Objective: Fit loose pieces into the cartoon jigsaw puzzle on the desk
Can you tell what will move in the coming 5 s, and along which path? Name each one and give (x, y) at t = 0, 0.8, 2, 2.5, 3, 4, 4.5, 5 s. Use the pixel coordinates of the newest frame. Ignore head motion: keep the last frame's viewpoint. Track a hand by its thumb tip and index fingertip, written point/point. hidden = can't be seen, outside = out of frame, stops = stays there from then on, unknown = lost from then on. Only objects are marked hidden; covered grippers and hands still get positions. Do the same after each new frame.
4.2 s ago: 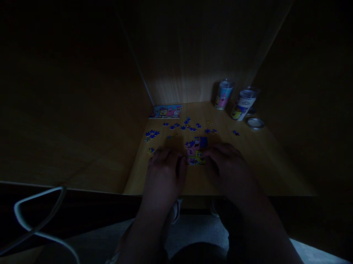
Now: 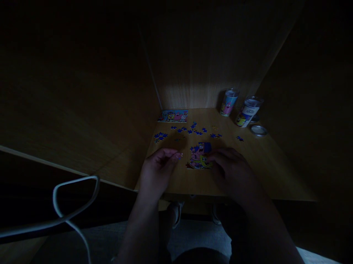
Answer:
blue and yellow puzzle piece: (180, 155) (186, 158) (187, 160) (187, 158) stops
left hand: (179, 155)/(178, 156) (182, 158)/(188, 158) (185, 160)/(190, 161) stops

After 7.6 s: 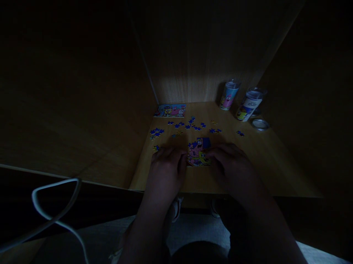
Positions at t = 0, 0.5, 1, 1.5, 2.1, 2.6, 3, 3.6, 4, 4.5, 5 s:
blue and yellow puzzle piece: hidden hidden (187, 155) (181, 151) (177, 151) (178, 151) (180, 154) (177, 152) (178, 155) (182, 152) (183, 153)
left hand: (183, 157)/(187, 157) (183, 158)/(186, 158) (183, 158)/(187, 156) (177, 152)/(182, 152) (174, 151)/(178, 148) (178, 155)/(179, 149) (179, 155)/(182, 151) (178, 155)/(181, 150) (179, 154)/(183, 151) (183, 156)/(184, 151) (184, 157)/(185, 151)

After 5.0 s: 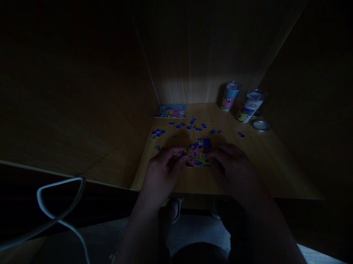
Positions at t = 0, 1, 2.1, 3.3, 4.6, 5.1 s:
left hand: (185, 157)/(186, 152) (190, 161)/(191, 158) (182, 161)/(182, 153) (182, 158)/(189, 154) stops

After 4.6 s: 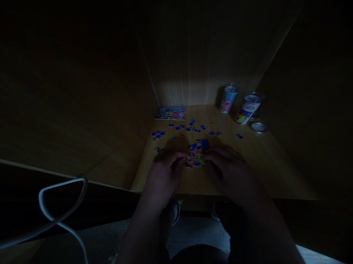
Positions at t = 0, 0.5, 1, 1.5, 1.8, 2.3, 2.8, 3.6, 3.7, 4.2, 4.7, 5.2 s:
blue and yellow puzzle piece: (187, 157) (187, 156) (185, 156) (187, 154) (185, 154) (181, 154) (182, 155) (183, 156) (183, 156) (183, 157) (180, 155) (178, 154)
left hand: (182, 160)/(188, 159) (183, 158)/(189, 158) (182, 158)/(188, 158) (183, 158)/(188, 153) (184, 157)/(186, 158) (180, 155)/(180, 150) (182, 156)/(182, 156) (176, 156)/(179, 154) (175, 156)/(178, 154) (178, 157)/(185, 156) (173, 163)/(182, 158) (143, 174)/(153, 161)

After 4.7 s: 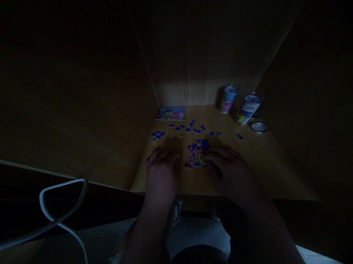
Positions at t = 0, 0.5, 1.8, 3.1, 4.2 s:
pink and blue puzzle piece: hidden (160, 161) (172, 164) (189, 157) hidden
left hand: (173, 163)/(182, 158) (143, 174)/(153, 161) (171, 167)/(171, 167) (185, 160)/(191, 160) (177, 155)/(177, 153)

